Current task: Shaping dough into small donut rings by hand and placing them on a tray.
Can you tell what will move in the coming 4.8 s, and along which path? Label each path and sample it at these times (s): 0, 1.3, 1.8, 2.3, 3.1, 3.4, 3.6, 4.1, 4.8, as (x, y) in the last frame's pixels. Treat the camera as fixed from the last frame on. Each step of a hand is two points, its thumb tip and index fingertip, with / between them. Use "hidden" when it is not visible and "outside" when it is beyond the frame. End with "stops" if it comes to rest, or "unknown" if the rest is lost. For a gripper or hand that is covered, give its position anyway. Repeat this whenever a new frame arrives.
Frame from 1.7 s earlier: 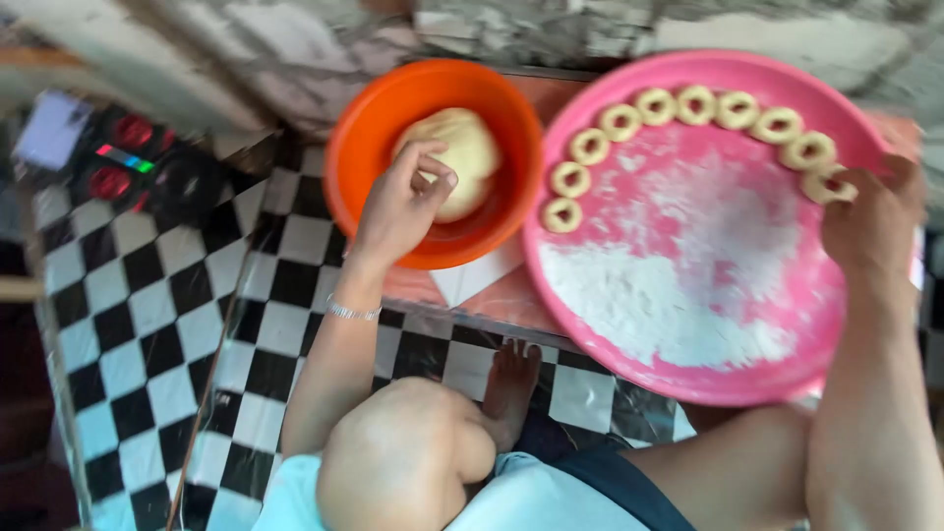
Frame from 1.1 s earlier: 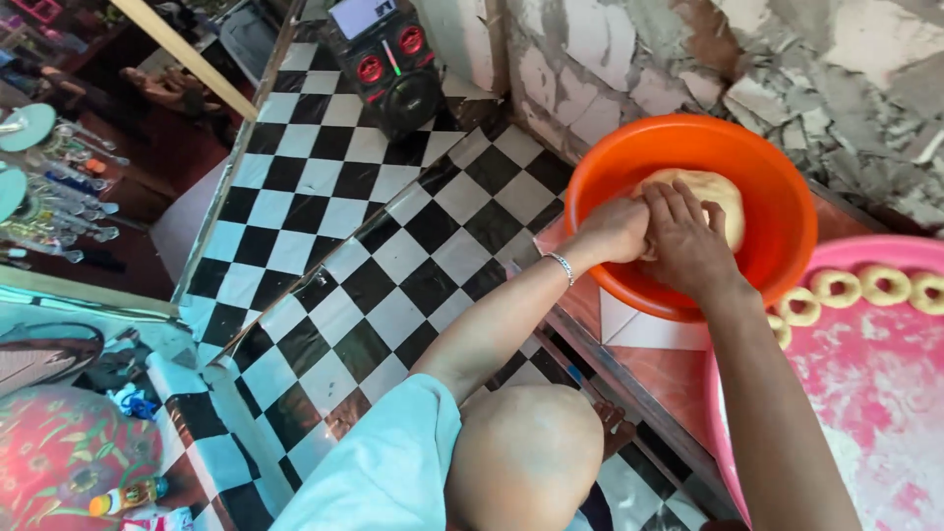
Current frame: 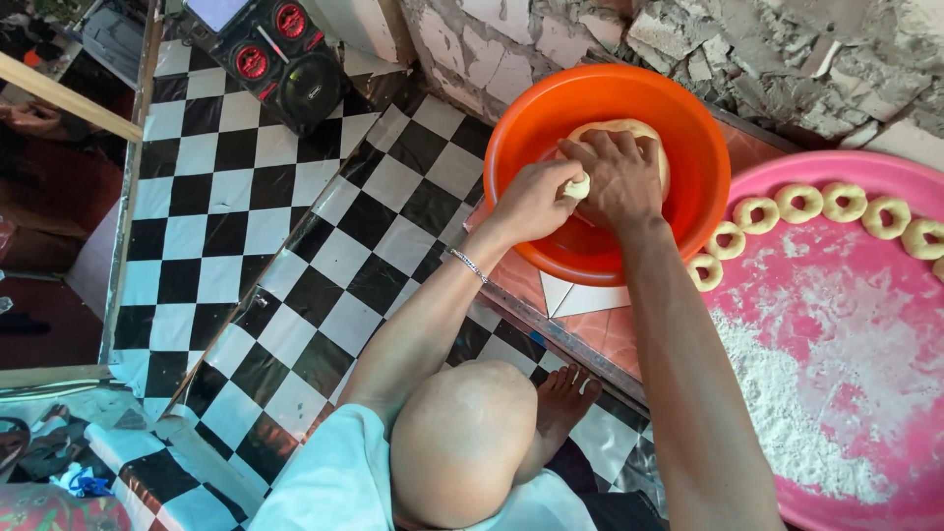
small lump of dough: (575, 186) (558, 168) (565, 182) (554, 176) (878, 371) (877, 396) (847, 398) hidden hidden
left hand: (574, 196)/(576, 193) (544, 161)/(554, 147) (561, 186)/(562, 178) (564, 166)/(573, 163) (873, 261)/(884, 346) (873, 265)/(939, 304) (895, 272)/outside (893, 321)/(840, 388) (585, 202)/(571, 197)
right hand: (581, 189)/(570, 148) (566, 193)/(568, 140) (568, 189)/(565, 143) (569, 191)/(568, 142) outside/(894, 341) outside/(923, 347) outside/(917, 353) outside (577, 213)/(569, 164)

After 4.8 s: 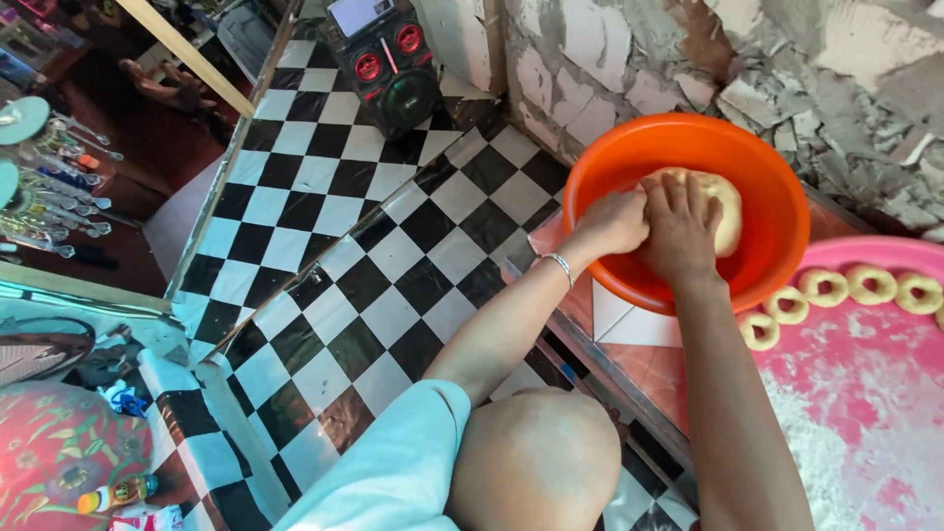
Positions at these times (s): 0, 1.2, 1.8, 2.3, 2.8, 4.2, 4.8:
small lump of dough: hidden (910, 394) (908, 410) (934, 430) (920, 441) (851, 416) (873, 409)
left hand: (655, 228)/(641, 221) outside/(940, 374) outside/(942, 383) outside outside (884, 293)/(916, 357) (873, 278)/(942, 363)
right hand: (645, 237)/(647, 188) outside outside outside outside outside/(859, 397) outside/(899, 377)

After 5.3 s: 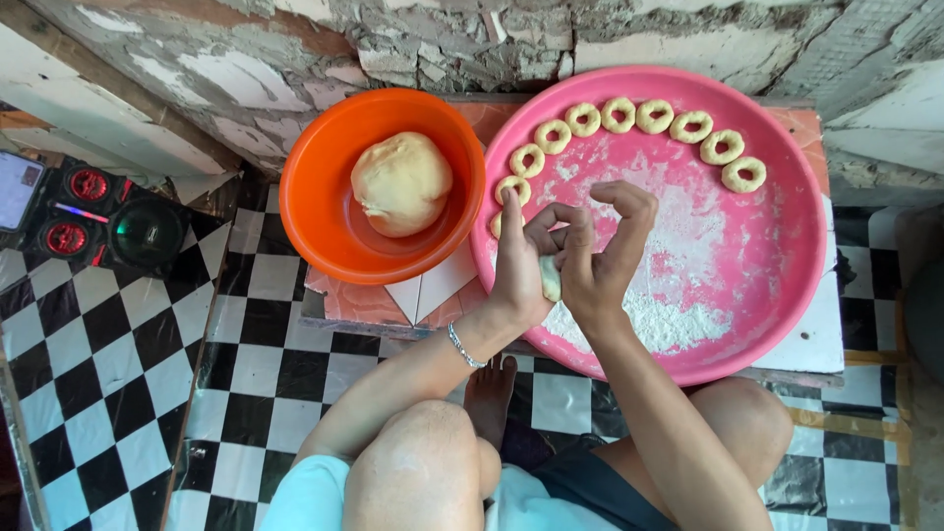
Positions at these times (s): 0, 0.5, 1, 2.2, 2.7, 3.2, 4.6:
small lump of dough: (550, 277) (571, 289) (557, 285) (562, 279) (571, 284) (555, 284) (559, 280)
left hand: (498, 190)/(575, 223) (530, 197)/(585, 229) (529, 200)/(576, 239) (523, 206)/(578, 253) (524, 200)/(586, 212) (506, 193)/(569, 217) (521, 194)/(575, 233)
right hand: (583, 211)/(594, 193) (629, 211)/(590, 221) (619, 278)/(566, 283) (591, 221)/(593, 177) (656, 215)/(593, 206) (616, 282)/(554, 258) (606, 267)/(574, 229)

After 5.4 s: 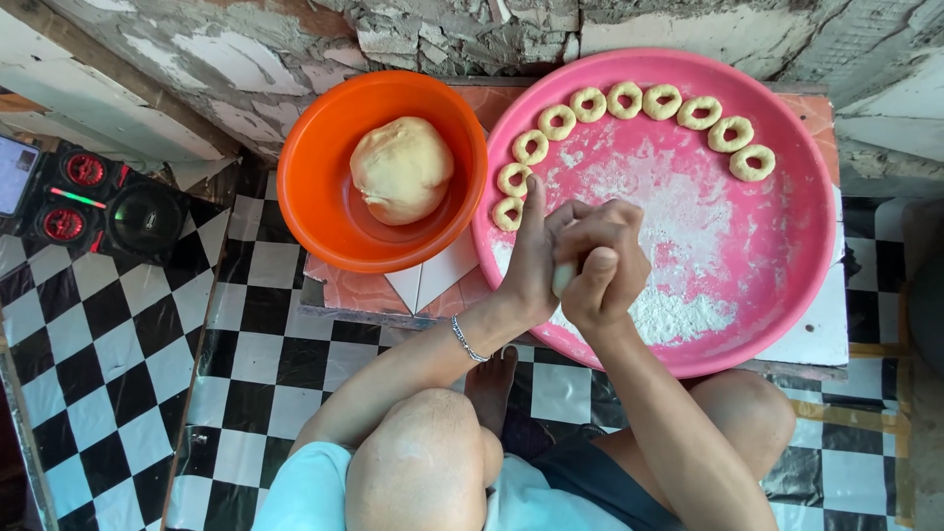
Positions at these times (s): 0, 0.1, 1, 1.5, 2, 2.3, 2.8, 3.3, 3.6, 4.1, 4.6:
small lump of dough: (563, 276) (567, 279) (566, 274) (563, 276) (561, 277) (576, 273) (584, 285) (565, 281) (587, 280) (556, 274) (565, 273)
left hand: (526, 178)/(599, 222) (532, 179)/(604, 201) (524, 177)/(591, 184) (523, 177)/(590, 210) (510, 180)/(577, 197) (535, 183)/(600, 199) (532, 183)/(602, 171) (527, 180)/(598, 235) (539, 183)/(601, 204) (509, 179)/(578, 206) (532, 182)/(603, 187)
right hand: (610, 255)/(557, 240) (650, 244)/(581, 243) (613, 225)/(596, 202) (609, 205)/(571, 218) (597, 247)/(552, 237) (645, 202)/(624, 188) (666, 208)/(611, 213) (638, 253)/(609, 199) (671, 204)/(609, 225) (612, 240)/(572, 198) (628, 211)/(585, 208)

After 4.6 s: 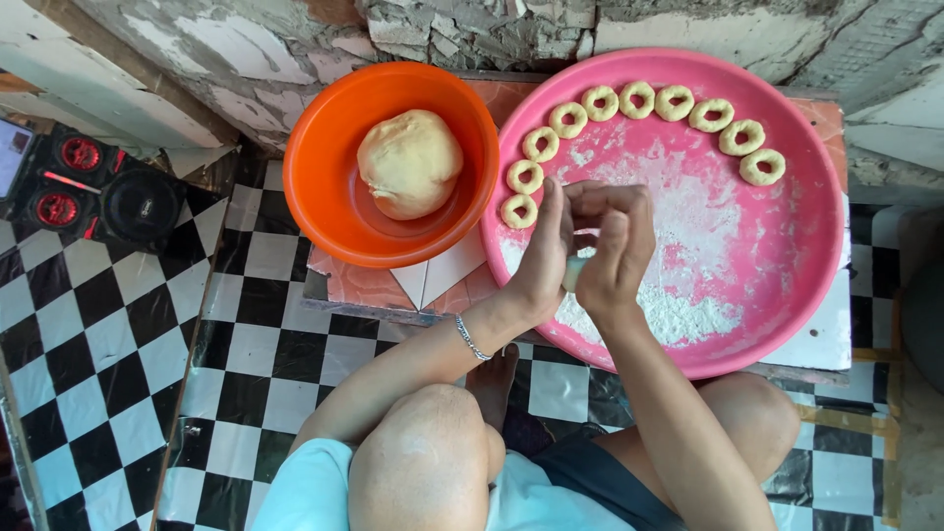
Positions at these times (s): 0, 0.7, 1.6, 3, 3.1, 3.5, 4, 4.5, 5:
small lump of dough: (574, 271) (583, 278) (573, 269) (588, 283) (572, 300) (604, 297) (561, 294) (577, 282) (582, 290)
left hand: (544, 178)/(614, 185) (549, 182)/(613, 198) (529, 180)/(596, 197) (568, 196)/(628, 219) (541, 182)/(605, 241) (567, 187)/(641, 216) (536, 187)/(607, 235) (544, 186)/(615, 198) (536, 180)/(600, 195)
right hand: (642, 210)/(597, 206) (655, 216)/(627, 196) (599, 189)/(612, 176) (613, 241)/(620, 207) (611, 249)/(612, 216) (686, 254)/(643, 279) (605, 315)/(586, 252) (638, 221)/(630, 199) (690, 232)/(619, 223)

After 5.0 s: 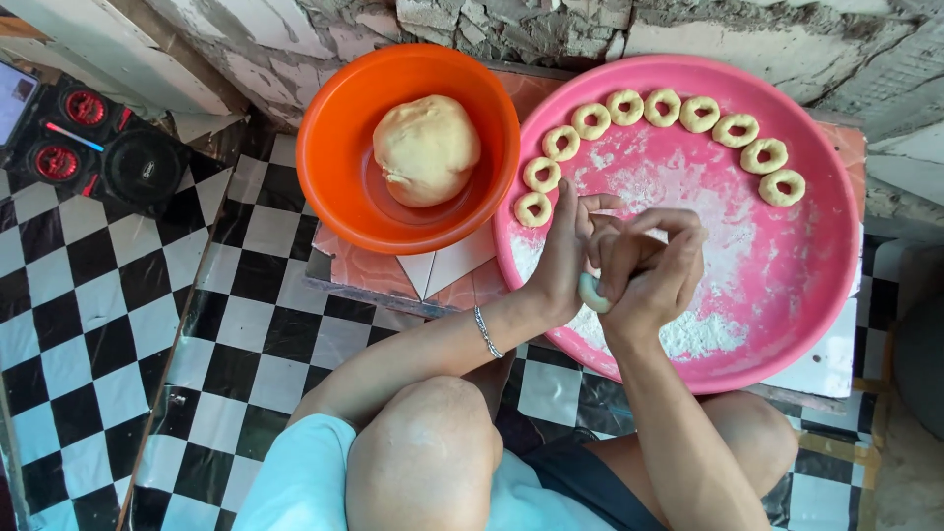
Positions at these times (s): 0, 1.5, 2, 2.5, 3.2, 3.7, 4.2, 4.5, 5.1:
small lump of dough: (593, 292) (594, 285) (595, 285) (595, 285) hidden hidden (623, 424) (604, 450) (525, 384)
left hand: (556, 179)/(617, 200) (566, 182)/(600, 234) (555, 168)/(612, 209) (551, 178)/(604, 208) (632, 186)/(623, 257) (646, 223)/(698, 287) (594, 338)/(644, 323) (573, 355)/(644, 373) (479, 302)/(535, 300)
right hand: (709, 242)/(637, 227) (703, 230)/(641, 219) (684, 264)/(607, 240) (671, 245)/(658, 197) (674, 315)/(621, 261) (774, 481)/(692, 357) (690, 376)/(692, 361) (668, 442)/(668, 424) (604, 335)/(575, 325)

